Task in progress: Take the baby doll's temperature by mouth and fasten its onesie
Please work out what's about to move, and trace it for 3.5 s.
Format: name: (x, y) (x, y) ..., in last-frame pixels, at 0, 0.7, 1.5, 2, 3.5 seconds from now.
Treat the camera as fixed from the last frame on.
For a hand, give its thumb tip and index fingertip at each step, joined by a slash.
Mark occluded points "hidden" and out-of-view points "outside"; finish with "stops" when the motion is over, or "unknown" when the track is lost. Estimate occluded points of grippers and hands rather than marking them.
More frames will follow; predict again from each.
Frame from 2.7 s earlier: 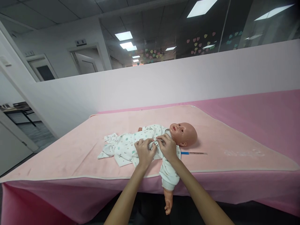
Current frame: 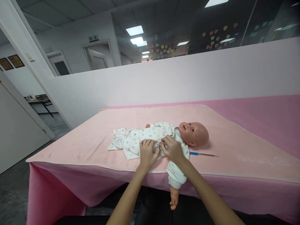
left hand: (159, 146)/(158, 145) (158, 146)/(158, 146) (145, 143)/(147, 139) (154, 142)/(155, 141) (140, 137)/(136, 139)
right hand: (163, 143)/(161, 144) (162, 142)/(161, 143) (162, 140)/(161, 141) (162, 140)/(161, 141) (176, 133)/(170, 131)

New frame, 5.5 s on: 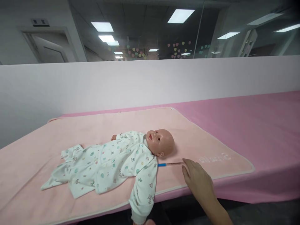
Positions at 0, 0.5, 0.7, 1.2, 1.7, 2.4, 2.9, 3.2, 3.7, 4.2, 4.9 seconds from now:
clear pen with blue cap: (171, 164) (171, 167) (176, 167) (136, 140) (134, 131) (135, 149) (137, 147) (138, 144) (147, 119) (169, 164) (170, 161)
right hand: (186, 166)/(183, 160) (187, 169)/(184, 171) (188, 165)/(190, 172) (149, 120)/(161, 131) (147, 124)/(154, 130) (140, 129)/(153, 137) (145, 127)/(155, 136) (145, 126)/(158, 136) (150, 122)/(161, 133) (177, 149)/(184, 162) (181, 151)/(187, 155)

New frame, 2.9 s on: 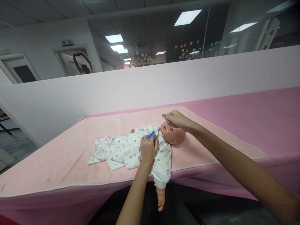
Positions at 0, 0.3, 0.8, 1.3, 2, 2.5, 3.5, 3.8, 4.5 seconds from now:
clear pen with blue cap: (157, 130) (157, 128) (164, 109) (181, 148) (182, 149) stops
left hand: (156, 139)/(157, 137) (157, 139)/(157, 137) (159, 139)/(159, 133) (157, 138)/(157, 137) (155, 139)/(156, 139) (153, 139)/(154, 141) (153, 138)/(154, 139) (153, 140)/(152, 139) (146, 143)/(147, 140)
right hand: (161, 116)/(170, 122) (162, 115)/(172, 121) (165, 112)/(174, 119) (188, 135)/(194, 146) (192, 140)/(198, 144) (156, 139)/(150, 138) (158, 137)/(153, 135) (159, 136)/(156, 135) (150, 143)/(146, 140)

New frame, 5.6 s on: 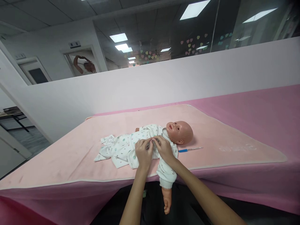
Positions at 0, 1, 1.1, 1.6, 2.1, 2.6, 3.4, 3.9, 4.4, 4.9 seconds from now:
clear pen with blue cap: (190, 149) (190, 149) (190, 149) (190, 149) (190, 149) (190, 149) (190, 149) (190, 148) (174, 128) hidden
left hand: (151, 142)/(153, 138) (138, 145)/(139, 144) (138, 145)/(140, 144) (138, 145)/(141, 145) (138, 145)/(141, 144) (144, 136)/(148, 133) (159, 139)/(160, 139) (143, 124)/(145, 123) (143, 116)/(146, 116) (150, 116)/(151, 116)
right hand: (154, 139)/(151, 140) (143, 147)/(139, 144) (143, 146)/(140, 143) (143, 146)/(140, 142) (146, 143)/(143, 141) (202, 146)/(198, 144) (203, 147)/(200, 146) (203, 148)/(200, 147) (185, 130)/(181, 133) unknown

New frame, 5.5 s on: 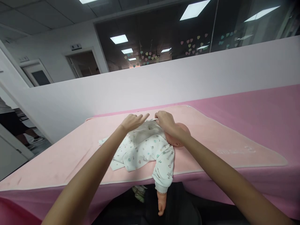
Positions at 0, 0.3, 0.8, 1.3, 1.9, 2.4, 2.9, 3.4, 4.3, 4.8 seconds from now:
left hand: (142, 122)/(145, 118) (124, 132)/(122, 133) (146, 122)/(146, 122) (146, 128)/(144, 132) (146, 128)/(143, 133) (140, 131)/(141, 134) (139, 136)/(143, 129) (141, 134)/(142, 128) (143, 132)/(142, 130) (140, 132)/(142, 131)
right hand: (159, 119)/(157, 121) (161, 128)/(159, 131) (168, 126)/(165, 125) (178, 121)/(175, 125) (183, 119)/(179, 122) (187, 117)/(181, 120) (182, 120)/(177, 123) (180, 121)/(175, 125) (184, 118)/(178, 120) (186, 117)/(177, 119)

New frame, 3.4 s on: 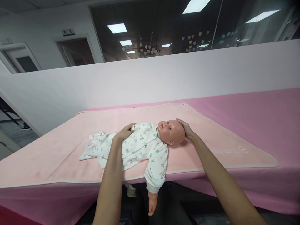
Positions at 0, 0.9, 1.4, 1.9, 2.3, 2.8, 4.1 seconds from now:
left hand: (134, 131)/(136, 124) (137, 129)/(136, 127) (133, 129)/(136, 127) (134, 128)/(136, 127) (134, 127)/(136, 127) (155, 137)/(153, 134) (135, 120)/(140, 124)
right hand: (176, 119)/(171, 123) (180, 116)/(173, 117) (182, 114)/(173, 116) (181, 115)/(173, 115) (177, 117)/(171, 120) (174, 120)/(167, 125) unknown

